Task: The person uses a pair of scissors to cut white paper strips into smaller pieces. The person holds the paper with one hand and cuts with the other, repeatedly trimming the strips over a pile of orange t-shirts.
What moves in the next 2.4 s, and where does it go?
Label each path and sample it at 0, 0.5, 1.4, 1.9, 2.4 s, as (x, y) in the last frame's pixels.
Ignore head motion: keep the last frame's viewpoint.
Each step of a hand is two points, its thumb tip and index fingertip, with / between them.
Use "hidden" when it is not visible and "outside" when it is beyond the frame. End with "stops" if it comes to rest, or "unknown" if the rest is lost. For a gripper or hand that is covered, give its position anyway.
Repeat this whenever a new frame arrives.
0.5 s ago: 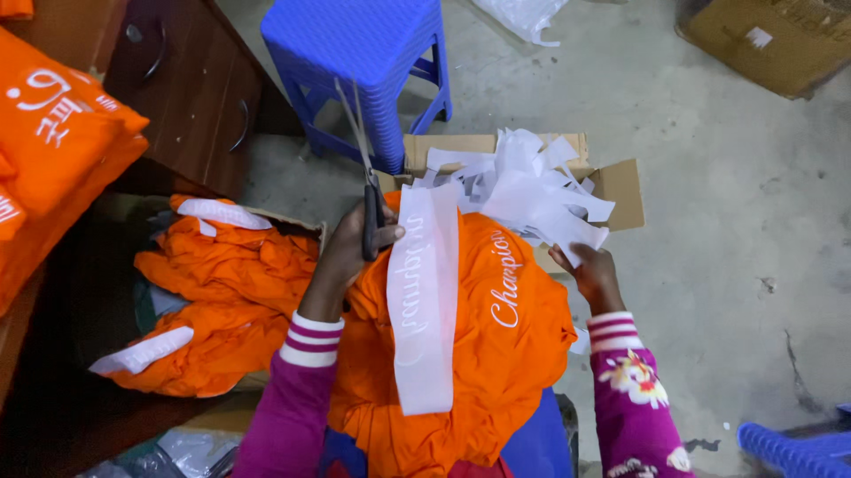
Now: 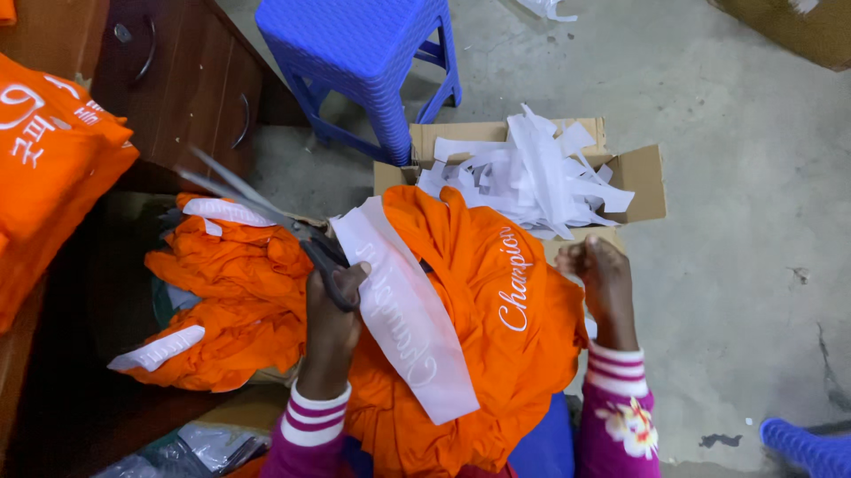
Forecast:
black-handled scissors: (293, 228) (254, 342) (287, 373) (379, 438) (405, 458)
white backing paper strip: (403, 312) (393, 360) (425, 352) (450, 340) (469, 359)
orange Champion t-shirt: (479, 325) (455, 340) (424, 391) (412, 397) (409, 393)
left hand: (377, 270)/(360, 256) (358, 364)/(357, 355) (356, 400)/(342, 396) outside outside
right hand: (591, 243)/(579, 265) (464, 397)/(465, 402) (436, 388)/(437, 362) (426, 404)/(433, 411) (467, 406)/(472, 433)

